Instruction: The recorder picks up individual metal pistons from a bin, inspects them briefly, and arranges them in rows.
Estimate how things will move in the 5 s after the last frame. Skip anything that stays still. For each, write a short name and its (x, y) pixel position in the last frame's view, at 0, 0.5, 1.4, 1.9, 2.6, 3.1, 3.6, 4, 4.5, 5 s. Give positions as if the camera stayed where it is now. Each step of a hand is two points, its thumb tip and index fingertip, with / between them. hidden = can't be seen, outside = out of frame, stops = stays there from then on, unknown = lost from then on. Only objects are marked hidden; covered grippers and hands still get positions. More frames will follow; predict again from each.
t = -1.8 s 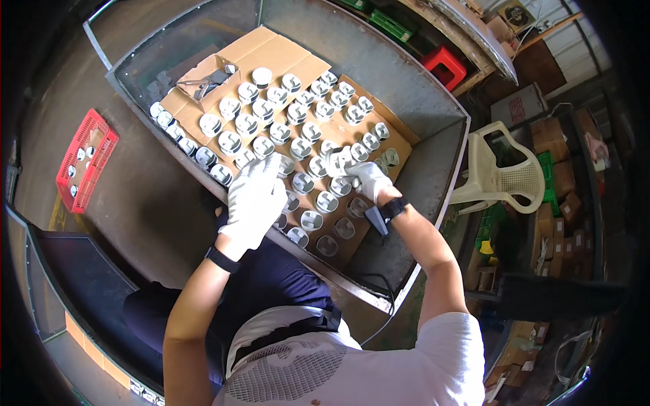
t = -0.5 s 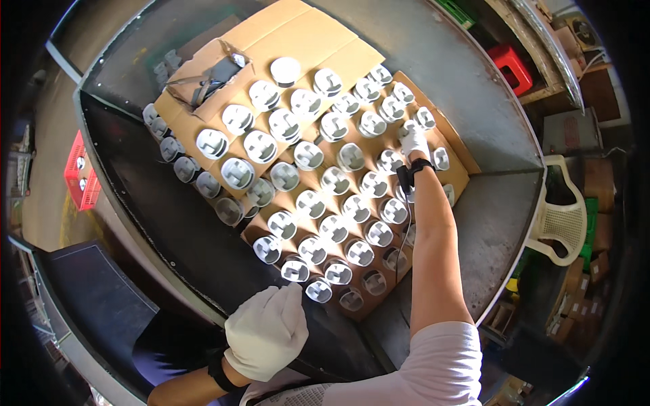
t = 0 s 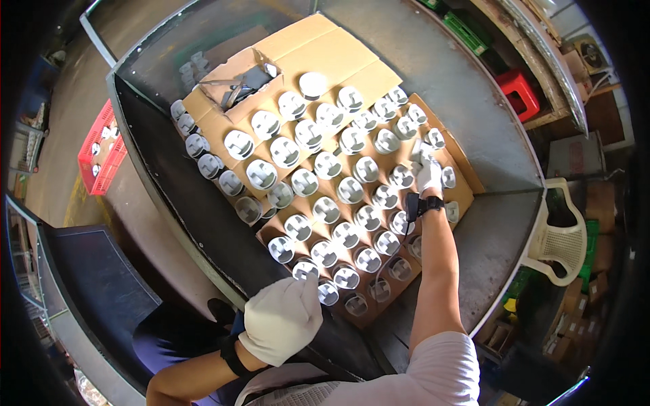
silver metal piston: (419, 153) (390, 204) (362, 329) (360, 331) (375, 316) (373, 321) (366, 325) (367, 321) (369, 314) (343, 319)
left hand: (309, 295)/(313, 280) (311, 286)/(308, 275) (393, 297)/(371, 243) (354, 254)/(364, 245) (356, 273)/(352, 256) (362, 294)/(366, 277) (353, 298)/(360, 286) (353, 293)/(356, 280) (357, 295)/(359, 281) (344, 293)/(337, 239)
right hand: (421, 154)/(416, 154) (391, 207)/(389, 193) (381, 284)/(367, 275) (363, 307)/(362, 285) (408, 272)/(390, 255) (409, 265)/(396, 248) (402, 265)/(390, 251) (405, 261)/(390, 252) (406, 261)/(393, 244) (360, 287)/(361, 269)

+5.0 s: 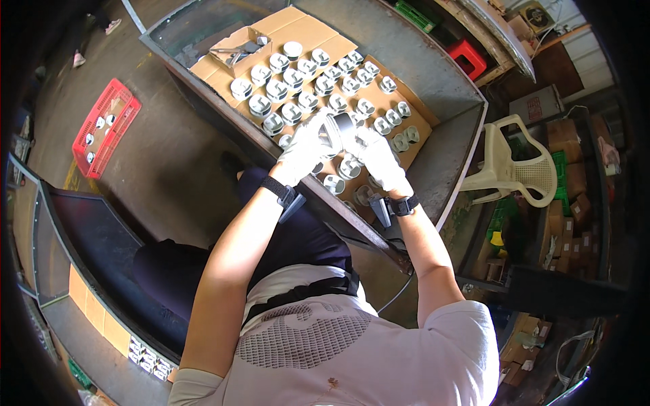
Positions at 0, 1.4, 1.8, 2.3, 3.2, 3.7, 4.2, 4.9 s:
silver metal piston: (339, 132) (347, 138) (338, 127) (331, 124) (343, 129) (391, 107) (380, 98) (383, 100)
silver metal piston: (387, 84) (387, 84) (387, 84) (387, 84) (387, 84) (387, 84) (387, 84) (404, 87)
left hand: (337, 141)/(327, 112) (343, 150)/(344, 121) (349, 147)/(345, 117) (334, 129)/(334, 112) (338, 141)/(337, 113) (315, 151)/(316, 128) (313, 160)/(318, 144) (314, 160)/(320, 143)
right hand: (348, 148)/(346, 140) (354, 129)/(345, 131) (382, 118)/(370, 113) (378, 121)/(366, 121) (349, 170)/(338, 161) (396, 119)/(393, 125) (386, 112)/(388, 115) (384, 87)/(382, 90)

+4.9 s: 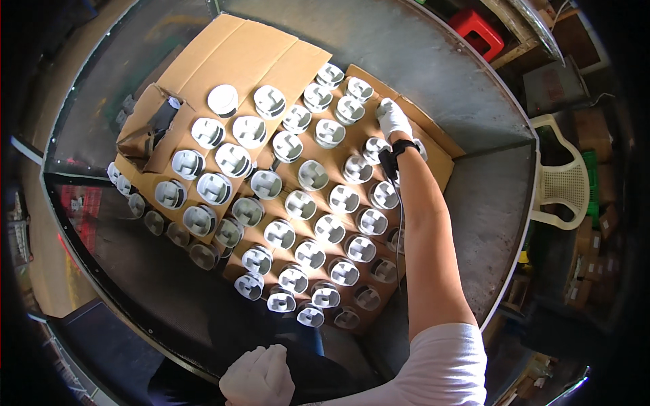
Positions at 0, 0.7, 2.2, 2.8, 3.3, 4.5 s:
silver metal piston: (386, 110) (324, 175) (294, 385) (301, 372) (309, 374) (277, 386)
left hand: (274, 367)/(273, 351) (275, 358)/(274, 357) (310, 351)/(278, 284) (313, 358)/(301, 323) (314, 355)/(305, 315) (308, 347)/(280, 291)
right hand: (356, 108)/(354, 112) (346, 161)/(337, 157) (311, 332)/(293, 317) (337, 289)/(317, 278) (335, 300)/(317, 288) (316, 341)/(309, 326)

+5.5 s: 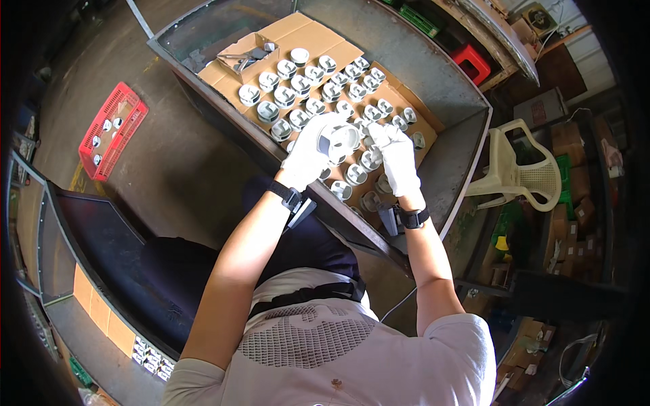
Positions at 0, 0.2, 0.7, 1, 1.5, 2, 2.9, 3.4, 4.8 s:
left hand: (340, 134)/(347, 119) (340, 133)/(348, 116) (340, 132)/(352, 116) (333, 129)/(346, 122) (335, 123)/(348, 118) (330, 121)/(344, 118) (328, 126)/(342, 119) (344, 140)/(337, 119) (323, 129)/(335, 122)
right hand: (373, 136)/(369, 131) (365, 144)/(365, 135) (345, 144)/(348, 138) (352, 135)/(354, 132) (348, 140)/(347, 133) (347, 142)/(347, 134) (349, 138)/(347, 132) (374, 128)/(376, 122) (351, 173)/(333, 168)

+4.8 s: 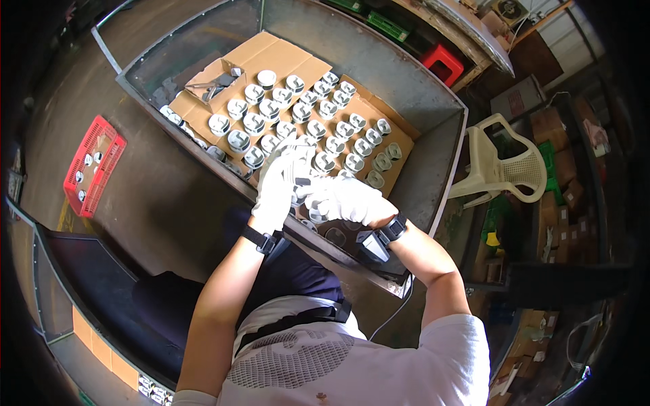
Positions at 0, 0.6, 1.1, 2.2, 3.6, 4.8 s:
silver metal piston: (302, 175) (300, 168) (358, 129) (370, 114) (363, 109) (363, 109)
left hand: (289, 158)/(301, 149) (288, 170)/(291, 159) (281, 182)/(284, 156) (283, 197)/(291, 179) (278, 196)/(282, 184) (287, 188)/(288, 183)
right hand: (322, 201)/(303, 198) (313, 185)/(291, 187) (364, 133)/(362, 140) (379, 118)/(375, 124) (302, 140)/(297, 140) (256, 206)/(258, 203)

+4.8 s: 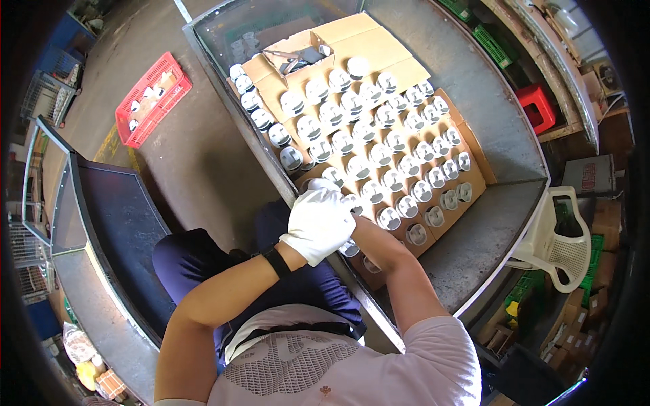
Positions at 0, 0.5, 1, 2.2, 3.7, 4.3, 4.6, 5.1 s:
silver metal piston: (319, 188) (374, 156) (385, 182) (381, 186) (370, 186) (368, 191) (369, 171) (337, 173)
left hand: (345, 212)/(348, 206) (355, 211)/(358, 205) (381, 215)/(388, 182) (379, 200)/(388, 185) (382, 215)/(377, 180) (363, 187)/(376, 179) (349, 162)/(350, 131) (304, 152)/(309, 141)
right hand: (307, 204)/(310, 200) (394, 168)/(387, 160) (386, 193)/(392, 171) (389, 206)/(388, 197) (430, 190)/(422, 177) (373, 226)/(369, 209) (377, 209)/(372, 201) (349, 192)/(349, 187)

